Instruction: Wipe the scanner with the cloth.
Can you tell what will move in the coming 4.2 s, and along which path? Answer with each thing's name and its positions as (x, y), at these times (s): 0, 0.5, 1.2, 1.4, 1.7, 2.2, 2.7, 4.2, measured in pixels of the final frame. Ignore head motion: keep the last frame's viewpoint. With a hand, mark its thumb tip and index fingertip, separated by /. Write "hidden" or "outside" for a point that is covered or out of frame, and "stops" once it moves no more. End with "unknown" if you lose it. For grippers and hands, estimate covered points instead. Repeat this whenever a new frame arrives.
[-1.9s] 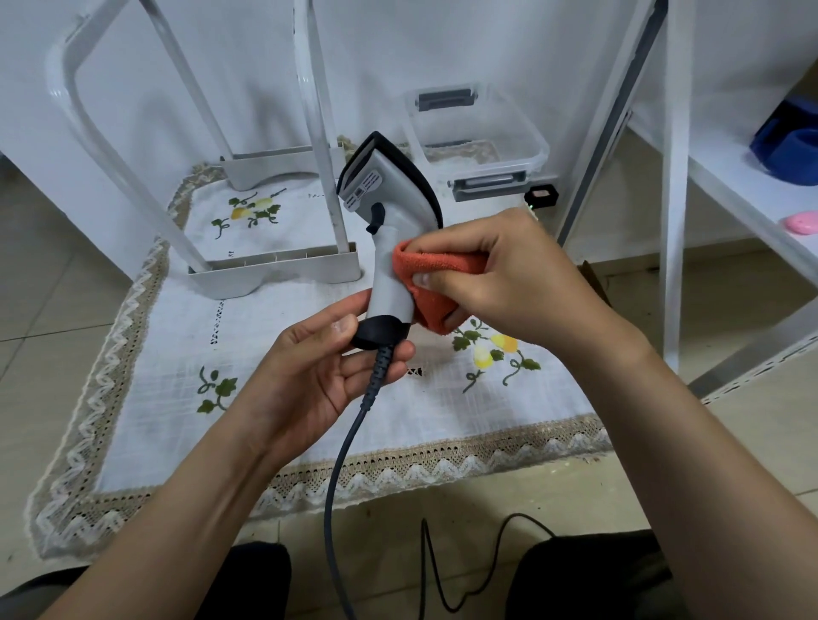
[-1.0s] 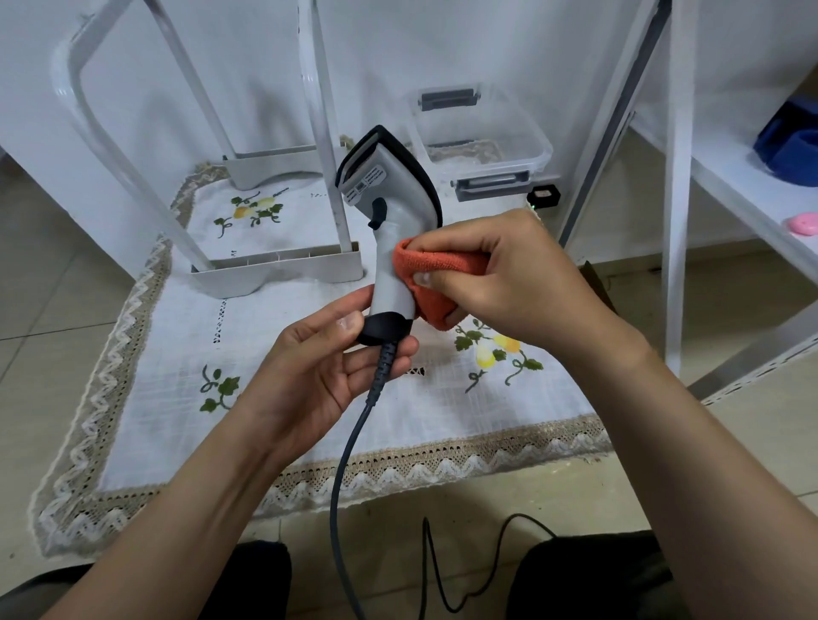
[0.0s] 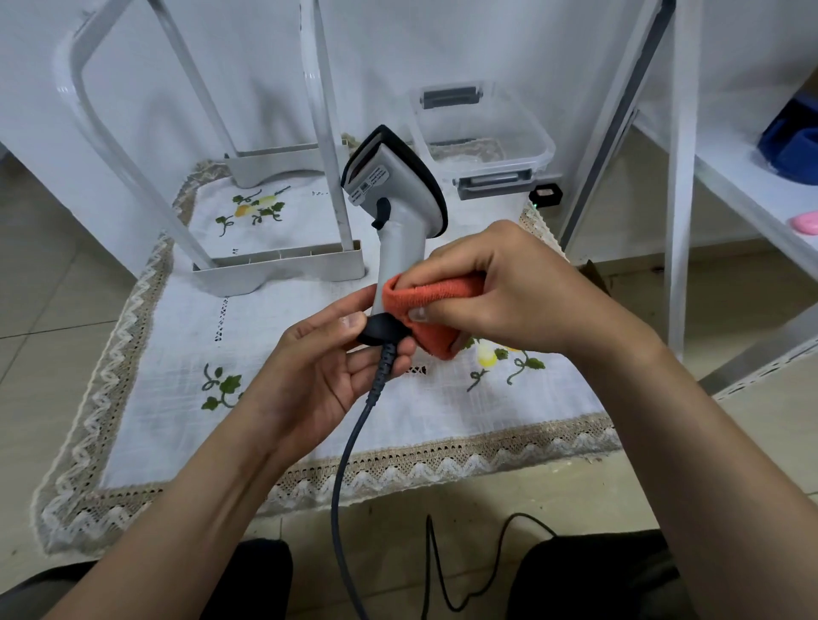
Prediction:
gray and black corded barcode scanner: (401, 228) (413, 237) (412, 239) (401, 239) (414, 242) (412, 242) (408, 239) (399, 231)
orange-red cleaning cloth: (429, 311) (463, 238) (452, 239) (445, 259) (455, 237) (453, 237) (452, 248) (428, 289)
left hand: (377, 325)/(397, 292) (362, 319)/(393, 295) (364, 323)/(390, 298) (361, 320)/(387, 295) (370, 324)/(398, 298) (369, 325)/(397, 299) (365, 319)/(394, 295) (357, 313)/(375, 291)
right hand: (416, 305)/(393, 287) (459, 234)/(440, 213) (440, 223)/(426, 215) (438, 231)/(422, 229) (444, 211)/(429, 210) (443, 217)/(423, 209) (448, 234)/(426, 218) (418, 279)/(401, 267)

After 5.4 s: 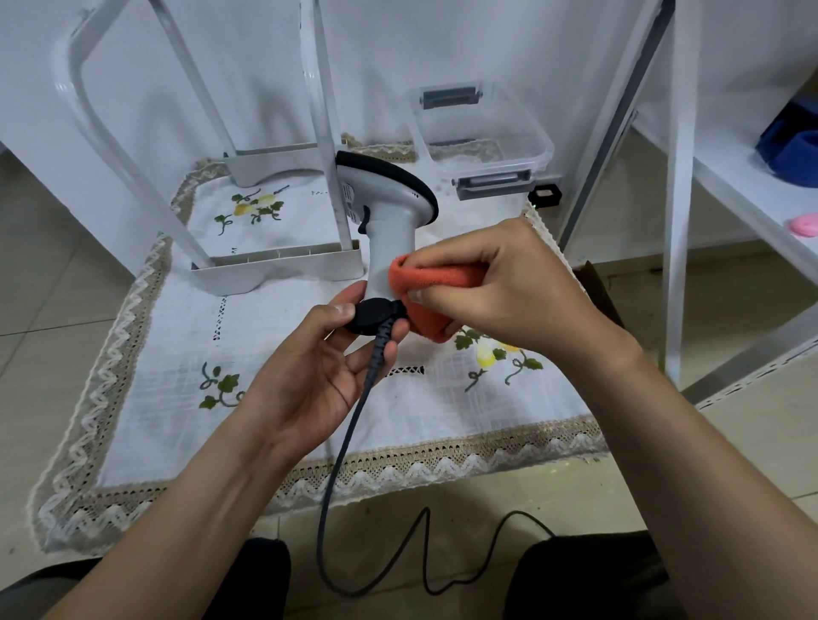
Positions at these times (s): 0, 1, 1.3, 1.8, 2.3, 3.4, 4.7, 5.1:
gray and black corded barcode scanner: (389, 226) (400, 229) (365, 246) (379, 262) (392, 270) (397, 278) stops
orange-red cleaning cloth: (429, 293) (443, 257) (452, 247) (480, 211) (464, 242) (458, 260) (459, 275) (465, 269)
left hand: (360, 314)/(375, 288) (403, 362)/(415, 307) (403, 367)/(397, 324) (399, 369)/(383, 323) (408, 375)/(384, 310) (419, 374)/(391, 313) stops
right hand: (426, 276)/(409, 257) (433, 263)/(421, 244) (450, 254)/(442, 243) (457, 213)/(438, 199) (460, 227)/(460, 236) (448, 240)/(432, 245) (435, 242)/(425, 238) (444, 237)/(432, 234)

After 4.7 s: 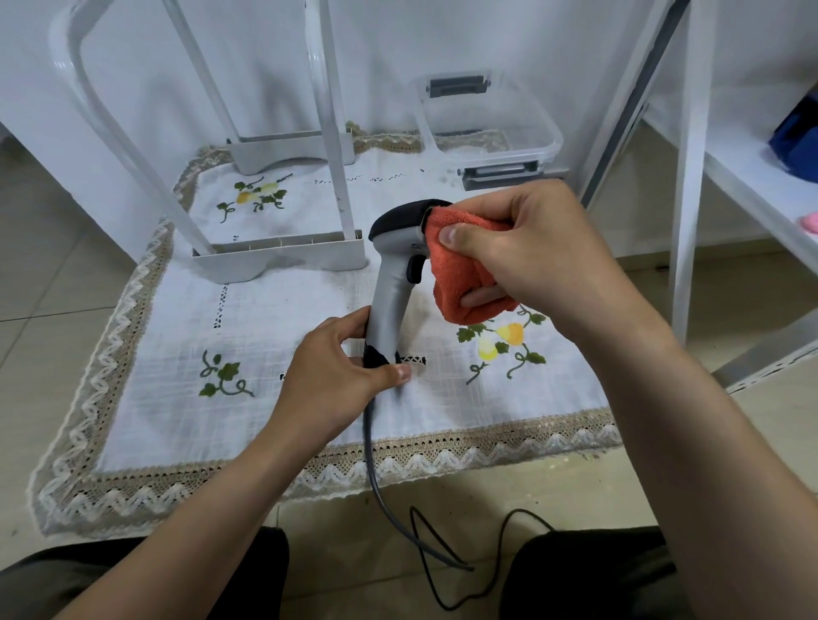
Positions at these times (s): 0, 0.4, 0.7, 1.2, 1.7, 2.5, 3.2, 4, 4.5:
gray and black corded barcode scanner: (397, 268) (399, 268) (399, 268) (397, 268) (399, 268) (398, 268) (399, 267) (399, 267) (386, 256)
orange-red cleaning cloth: (463, 265) (469, 259) (469, 261) (470, 266) (478, 265) (482, 266) (492, 263) (494, 266) (480, 247)
right hand: (439, 231)/(429, 226) (448, 226)/(437, 222) (448, 231)/(437, 231) (453, 232)/(439, 230) (460, 231)/(444, 228) (466, 232)/(452, 234) (470, 231)/(455, 227) (473, 233)/(456, 227) (477, 218)/(458, 221)

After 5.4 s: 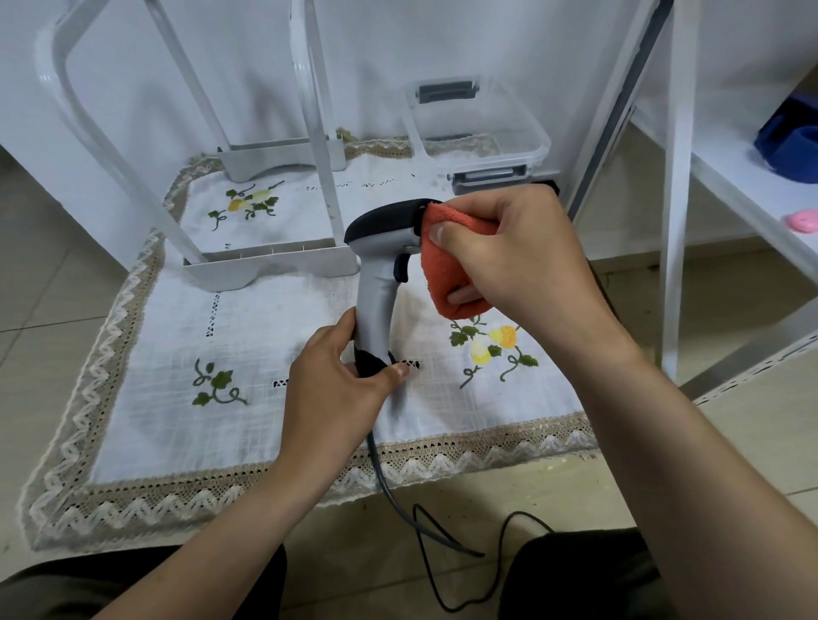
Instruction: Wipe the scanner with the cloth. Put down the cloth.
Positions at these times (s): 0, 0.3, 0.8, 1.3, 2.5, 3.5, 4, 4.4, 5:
gray and black corded barcode scanner: (380, 268) (367, 264) (374, 264) (371, 263) (366, 259) (374, 260) (365, 258) (365, 253) (367, 221)
orange-red cleaning cloth: (449, 262) (457, 247) (458, 245) (452, 256) (439, 254) (451, 258) (435, 256) (477, 311) (477, 291)
left hand: (408, 362)/(367, 301) (403, 358)/(378, 319) (405, 353)/(361, 301) (402, 350)/(360, 294) (399, 348)/(367, 299) (400, 347)/(351, 287) (397, 347)/(365, 300) (393, 344)/(367, 299) (397, 324)/(355, 266)
right hand: (438, 227)/(419, 230) (461, 213)/(441, 226) (468, 224)/(453, 253) (451, 220)/(417, 225) (450, 224)/(425, 237) (452, 218)/(423, 227) (441, 219)/(414, 214) (479, 268)/(471, 261) (375, 265)/(367, 258)

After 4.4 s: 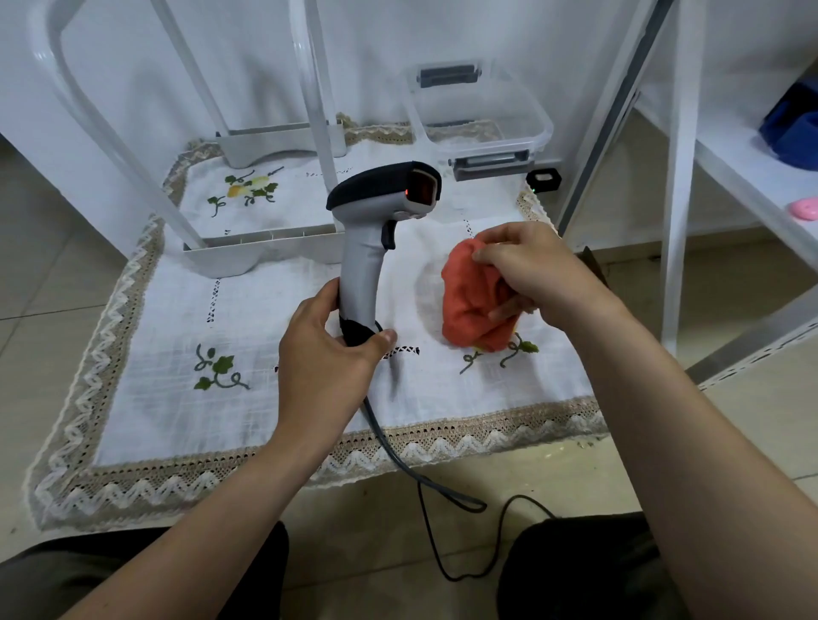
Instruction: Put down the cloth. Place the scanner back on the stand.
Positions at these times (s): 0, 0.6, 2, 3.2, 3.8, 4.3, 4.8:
gray and black corded barcode scanner: (366, 238) (374, 203) outside outside outside outside outside
orange-red cleaning cloth: (478, 297) (478, 276) stops
left hand: (393, 329)/(368, 284) (398, 308)/(355, 250) outside outside outside outside outside
right hand: (480, 254)/(472, 247) (376, 249)/(368, 242) outside outside outside outside outside

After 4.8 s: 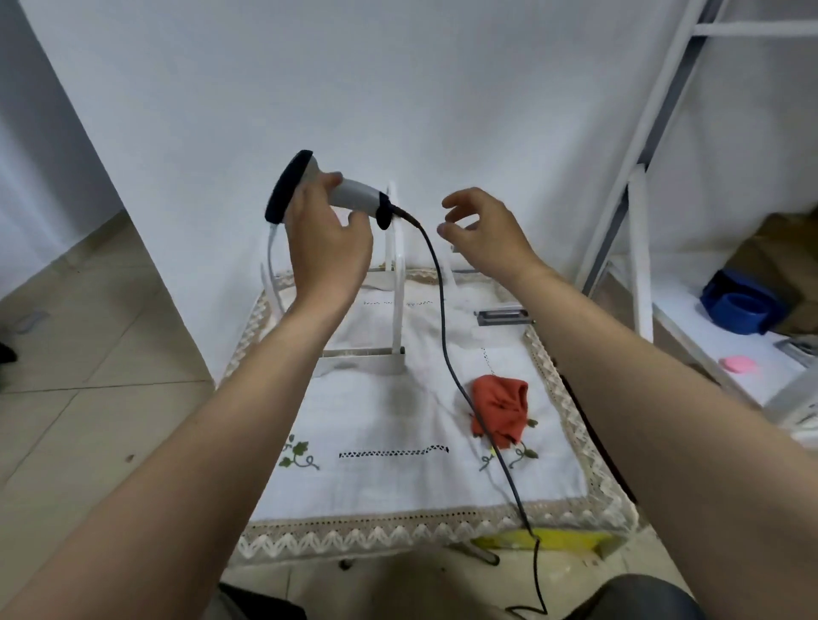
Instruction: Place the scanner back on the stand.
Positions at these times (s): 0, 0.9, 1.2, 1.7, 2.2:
orange-red cleaning cloth: (500, 408) (506, 400) (513, 332) (512, 269) (494, 272)
left hand: (349, 209)/(345, 180) (475, 342)/(475, 328) (508, 309)/(494, 318) (508, 255)/(507, 253) (485, 216)/(484, 229)
right hand: (441, 225)/(443, 208) (507, 377)/(519, 374) (518, 309)/(518, 306) (517, 264)/(526, 261) (493, 266)/(498, 262)

